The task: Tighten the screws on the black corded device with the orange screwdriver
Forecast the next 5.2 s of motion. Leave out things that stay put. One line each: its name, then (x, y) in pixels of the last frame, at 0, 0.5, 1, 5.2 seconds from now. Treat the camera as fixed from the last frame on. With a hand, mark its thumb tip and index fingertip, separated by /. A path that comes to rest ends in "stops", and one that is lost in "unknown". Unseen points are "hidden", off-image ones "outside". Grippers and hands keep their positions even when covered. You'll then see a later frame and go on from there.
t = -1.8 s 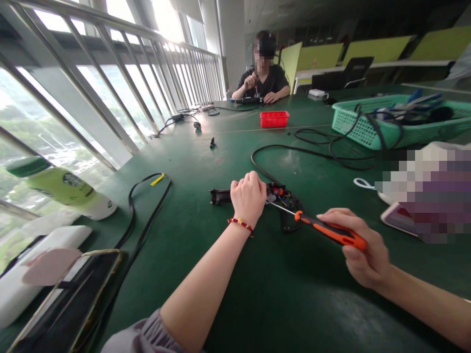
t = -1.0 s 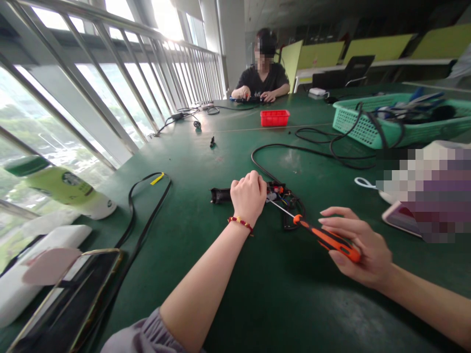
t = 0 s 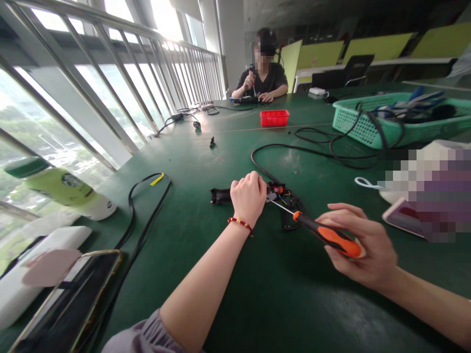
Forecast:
orange and black screwdriver: (318, 228) (317, 233) (319, 226) (419, 324)
right hand: (323, 244)/(323, 224) (321, 244)/(320, 226) (323, 243)/(323, 225) (398, 300)/(399, 327)

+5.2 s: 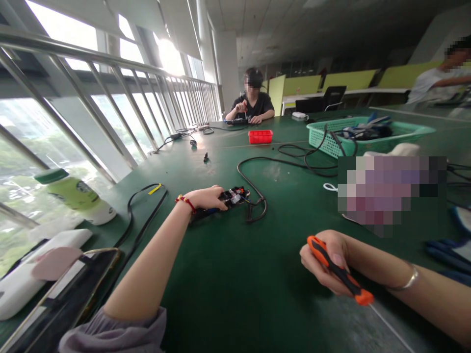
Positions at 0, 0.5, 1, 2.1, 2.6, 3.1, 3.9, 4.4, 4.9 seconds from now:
orange and black screwdriver: (350, 282) (344, 281) (338, 282) (333, 282) (332, 280) (329, 282) (328, 282) (290, 247) (297, 199)
black corded device: hidden (157, 195) hidden hidden (253, 200) (239, 192) stops
right hand: (332, 264)/(342, 292) (335, 264)/(347, 295) (334, 267)/(343, 298) (329, 266)/(340, 295) (328, 266)/(338, 294) (326, 265)/(336, 293) (324, 265)/(334, 294) (293, 228)/(290, 249) (295, 197)/(293, 201)

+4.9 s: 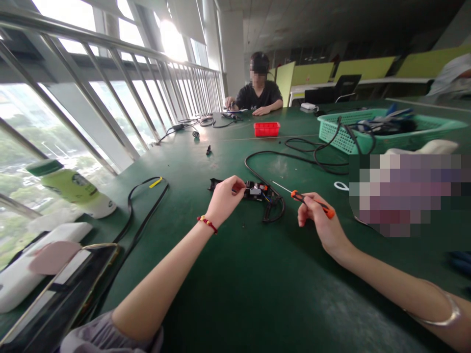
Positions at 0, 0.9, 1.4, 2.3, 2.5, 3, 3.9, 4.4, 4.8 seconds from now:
orange and black screwdriver: (306, 200) (299, 210) (301, 210) (305, 220) (305, 221) (304, 224) (302, 222) (303, 225) (306, 225)
left hand: (244, 191)/(246, 190) (245, 191)/(249, 191) (243, 194)/(246, 194) (246, 219)/(250, 217) (246, 222)/(250, 219) (245, 214)/(247, 218) (245, 218)/(246, 218) (253, 222)/(251, 223) (259, 228)/(257, 229)
right hand: (305, 197)/(301, 201) (296, 206)/(289, 208) (298, 205)/(291, 208) (300, 220)/(293, 219) (299, 221)/(293, 219) (297, 225)/(291, 222) stops

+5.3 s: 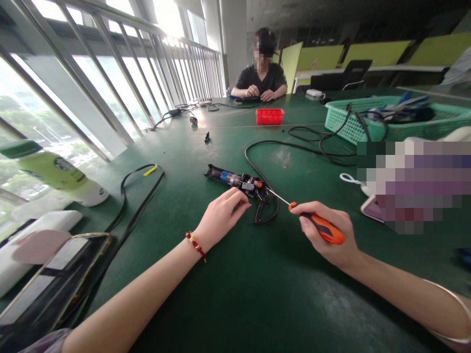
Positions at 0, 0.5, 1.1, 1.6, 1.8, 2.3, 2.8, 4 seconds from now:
left hand: (248, 206)/(247, 207) (247, 205)/(249, 202) (248, 185)/(250, 186) (252, 188)/(252, 189) (252, 188)/(252, 189) (251, 190)/(255, 191) (248, 192)/(247, 176) (257, 197)/(249, 184)

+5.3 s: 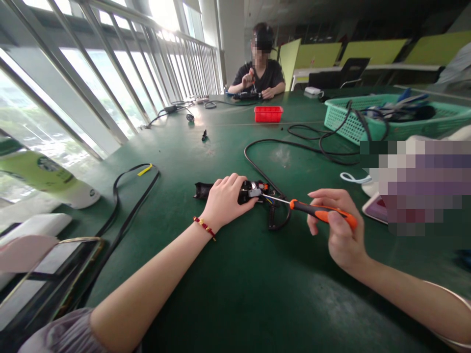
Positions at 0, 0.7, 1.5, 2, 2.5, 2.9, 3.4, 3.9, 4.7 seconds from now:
orange and black screwdriver: (313, 211) (314, 209) (312, 210) (309, 216) (313, 210) (314, 202) (313, 208) (302, 224) (307, 211)
right hand: (325, 210)/(313, 201) (321, 207)/(316, 208) (318, 207)/(311, 208) (311, 217)/(306, 215) (317, 207)/(310, 210) (325, 193)/(318, 201) (321, 204)/(314, 208) (302, 237)/(299, 222) (309, 221)/(316, 201)

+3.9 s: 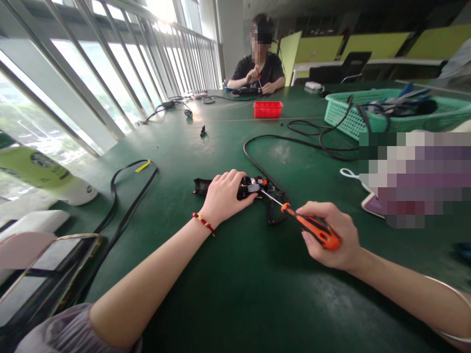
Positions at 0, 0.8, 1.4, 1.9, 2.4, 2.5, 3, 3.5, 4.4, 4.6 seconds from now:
orange and black screwdriver: (302, 220) (307, 206) (308, 207) (307, 207) (306, 207) (306, 202) (310, 197) (306, 173) (294, 159) (295, 159)
right hand: (302, 233)/(298, 217) (308, 217)/(316, 196) (309, 215)/(313, 196) (306, 216)/(310, 197) (305, 217)/(313, 198) (309, 214)/(321, 192) (330, 207)/(338, 182) (311, 166)/(331, 175) (288, 148)/(337, 166) (287, 146)/(333, 164)

